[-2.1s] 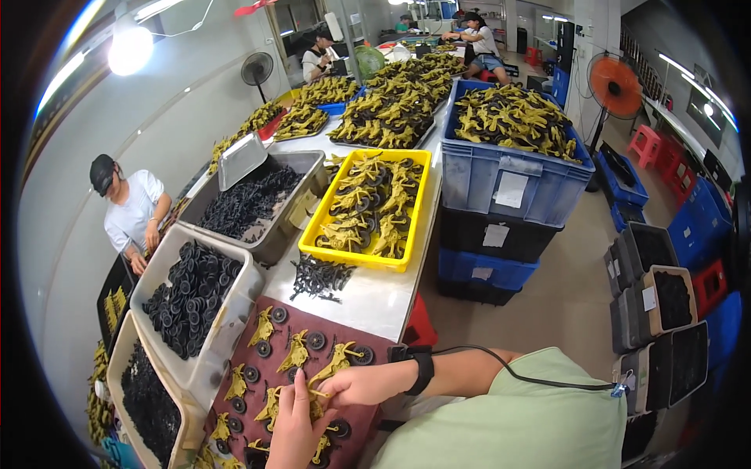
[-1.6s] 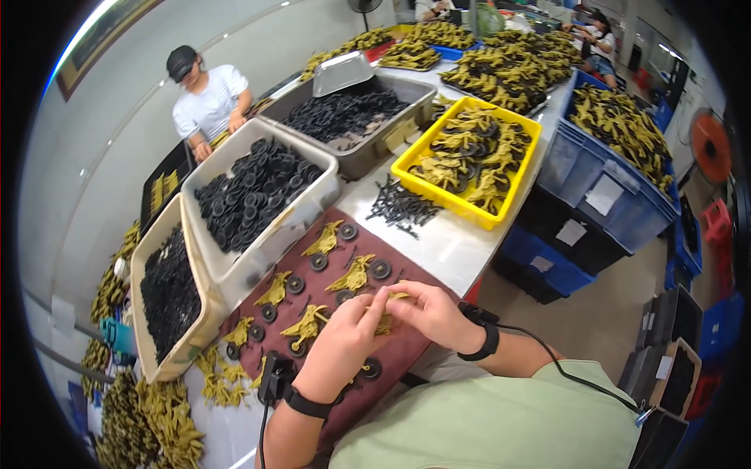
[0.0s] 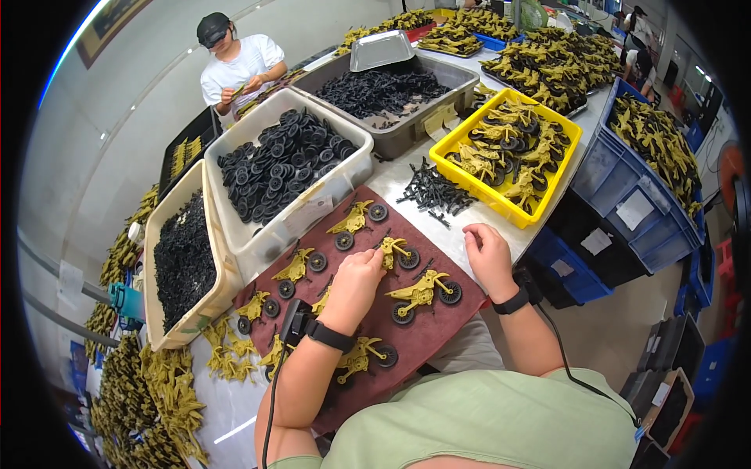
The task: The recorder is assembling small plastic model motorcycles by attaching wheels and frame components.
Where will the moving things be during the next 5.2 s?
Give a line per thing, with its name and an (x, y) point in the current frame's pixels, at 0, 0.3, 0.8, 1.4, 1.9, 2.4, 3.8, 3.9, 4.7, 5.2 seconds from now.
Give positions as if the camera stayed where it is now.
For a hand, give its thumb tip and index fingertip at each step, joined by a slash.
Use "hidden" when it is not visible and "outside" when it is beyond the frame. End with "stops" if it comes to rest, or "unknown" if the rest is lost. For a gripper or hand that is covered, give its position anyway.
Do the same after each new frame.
yellow toy motorcycle with black wheels: (391, 254) (391, 254) (392, 255) (416, 287) (391, 334) (363, 333) (354, 339) (351, 339) (335, 347) (384, 257)
left hand: (380, 273)/(380, 252) (380, 273)/(381, 251) (380, 275)/(381, 252) (402, 300)/(405, 282) (409, 340)/(398, 318) (392, 336)/(383, 308) (366, 340)/(363, 324) (359, 336)/(359, 323) (340, 343)/(340, 325) (240, 356)/(240, 343)
right hand: (469, 236)/(467, 231) (468, 237)/(467, 233) (468, 237)/(467, 234) (423, 293)/(416, 265) (420, 331)/(410, 300) (403, 331)/(410, 313) (403, 319)/(391, 285) (406, 311)/(393, 274) (383, 345)/(373, 318) (409, 226)/(414, 219)

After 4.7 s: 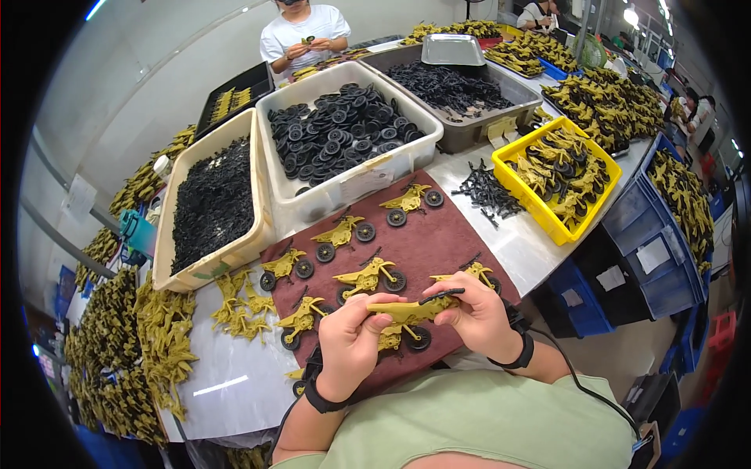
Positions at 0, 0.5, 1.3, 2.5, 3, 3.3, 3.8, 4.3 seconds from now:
yellow toy motorcycle with black wheels: (411, 311) (441, 240) stops
yellow toy motorcycle with black wheels: (284, 266) (284, 266) (284, 266) (298, 261) (302, 249) (366, 299) (373, 326) (370, 307)
left hand: (389, 314)/(390, 297) (256, 313)/(260, 300) (234, 327)/(225, 304) (289, 277)/(288, 256) (293, 272)/(291, 250) (351, 327)/(358, 299) (366, 346)/(354, 325) (357, 338)/(345, 312)
right hand: (431, 324)/(428, 295) (458, 219)/(462, 215) (454, 226)/(457, 215) (469, 251)/(469, 240) (411, 271)/(405, 241) (375, 317)/(363, 282) (375, 336)/(363, 314) (368, 350)/(376, 328)

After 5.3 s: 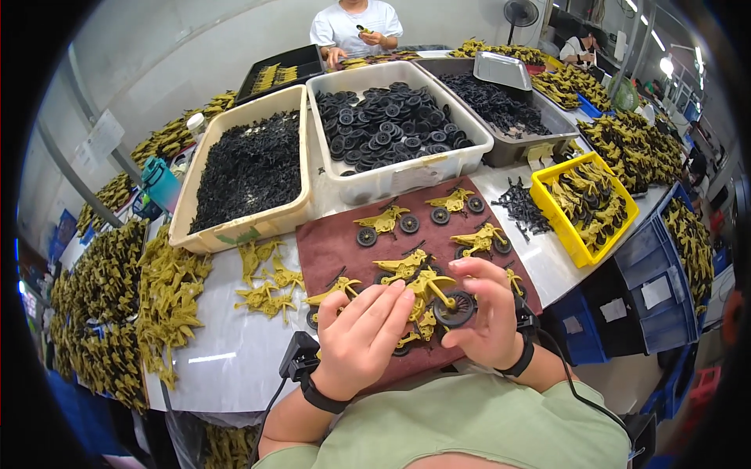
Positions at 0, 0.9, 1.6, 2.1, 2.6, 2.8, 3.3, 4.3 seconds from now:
yellow toy motorcycle with black wheels: (422, 298) (427, 327) (400, 318) (399, 305) (323, 251) stops
yellow motorcycle frame half: hidden hidden hidden hidden hidden hidden (287, 246) (424, 260)
left hand: (402, 320)/(406, 296) (409, 341)/(413, 320) (391, 335)/(380, 297) (377, 317)/(383, 294) (304, 252)/(303, 239) (259, 260)/(244, 253) (291, 256)/(287, 245) (404, 294)/(403, 249)
right hand: (433, 358)/(466, 278) (432, 326)/(437, 292) (424, 323)/(422, 288) (415, 319)/(414, 292) (463, 288)/(461, 262) (470, 282)/(470, 253) (424, 297)/(416, 277) (465, 251)/(456, 255)

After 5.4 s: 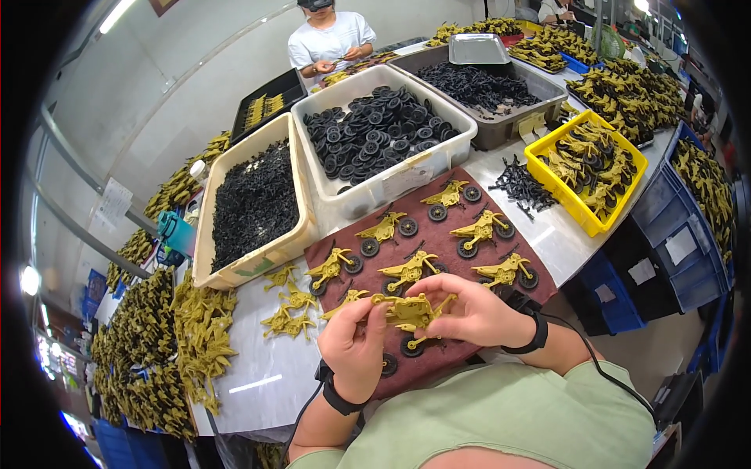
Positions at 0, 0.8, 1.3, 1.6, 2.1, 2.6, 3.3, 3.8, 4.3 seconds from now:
yellow motorcycle frame half: (410, 312) (416, 352) (420, 376) (422, 397) (427, 408) (411, 425) (405, 416) (418, 381) (409, 323)
left hand: (379, 309)/(372, 302) (377, 339)/(400, 344) (382, 365)/(405, 360) (386, 382)/(411, 384) (415, 413)/(404, 410) (407, 439)/(374, 437) (399, 423)/(375, 419) (401, 391)/(391, 367) (373, 337)/(371, 321)
right hand: (426, 318)/(412, 299) (440, 363)/(431, 350) (445, 379)/(440, 365) (448, 398)/(441, 385) (443, 409)/(439, 403) (435, 414)/(422, 419) (435, 414)/(421, 413) (438, 380)/(426, 359) (431, 324)/(418, 323)

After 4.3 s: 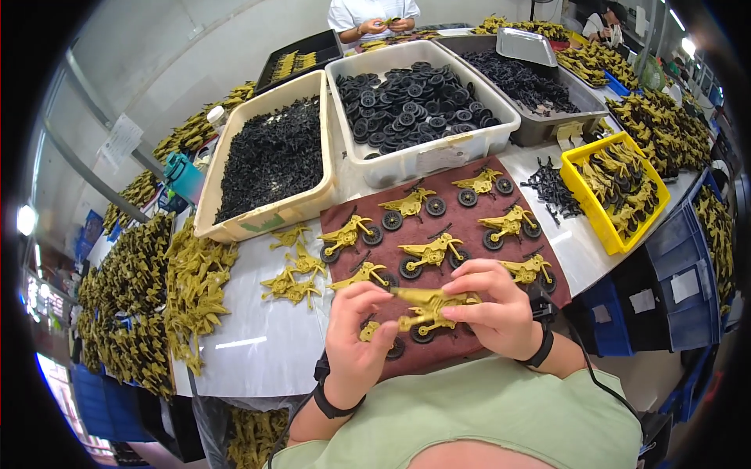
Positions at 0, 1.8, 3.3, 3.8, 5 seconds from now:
yellow motorcycle frame half: (433, 308) (434, 292) (427, 319) (423, 289) (411, 293)
left hand: (393, 319)/(390, 300) (402, 314)/(412, 309) (417, 335)/(420, 308) (407, 306)/(393, 308) (396, 304)/(392, 302)
right hand: (454, 312)/(444, 310) (467, 278)/(460, 289) (453, 288)/(449, 314) (448, 296)/(454, 278) (444, 308)/(445, 290)

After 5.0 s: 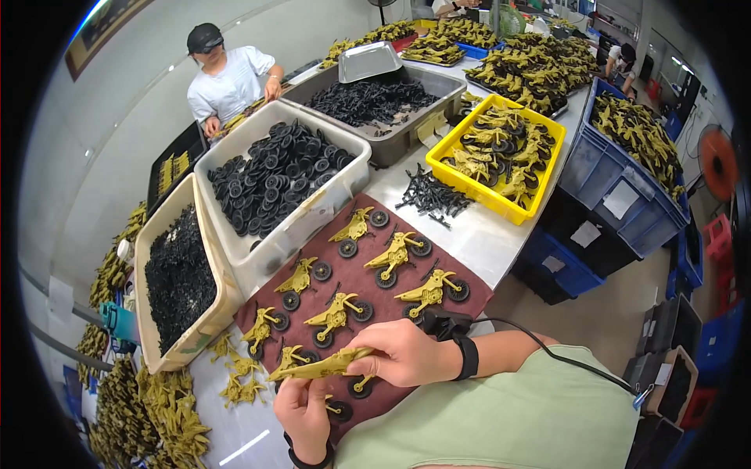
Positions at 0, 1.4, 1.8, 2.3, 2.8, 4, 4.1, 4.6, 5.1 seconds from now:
yellow toy motorcycle with black wheels: (299, 279) (299, 279) (299, 279) (299, 279) (299, 279) (306, 267) (304, 266) (384, 326) (387, 352)
yellow motorcycle frame half: (323, 367) (378, 327) (373, 334) (380, 336) (298, 269) (303, 267) hidden hidden hidden
left hand: (320, 378)/(317, 376) (344, 363)/(352, 351) (343, 369)/(349, 360) (374, 366)/(364, 335) (296, 291)/(288, 272) (298, 285)/(296, 281) (302, 286)/(296, 279) (378, 351)/(369, 329) (386, 376)/(360, 352)
right hand: (352, 372)/(345, 356) (404, 308)/(400, 323) (401, 314)/(399, 329) (382, 334)/(386, 334) (395, 311)/(392, 291) (396, 306)/(390, 297) (394, 296)/(387, 277) (388, 341)/(379, 312) (404, 356)/(396, 328)

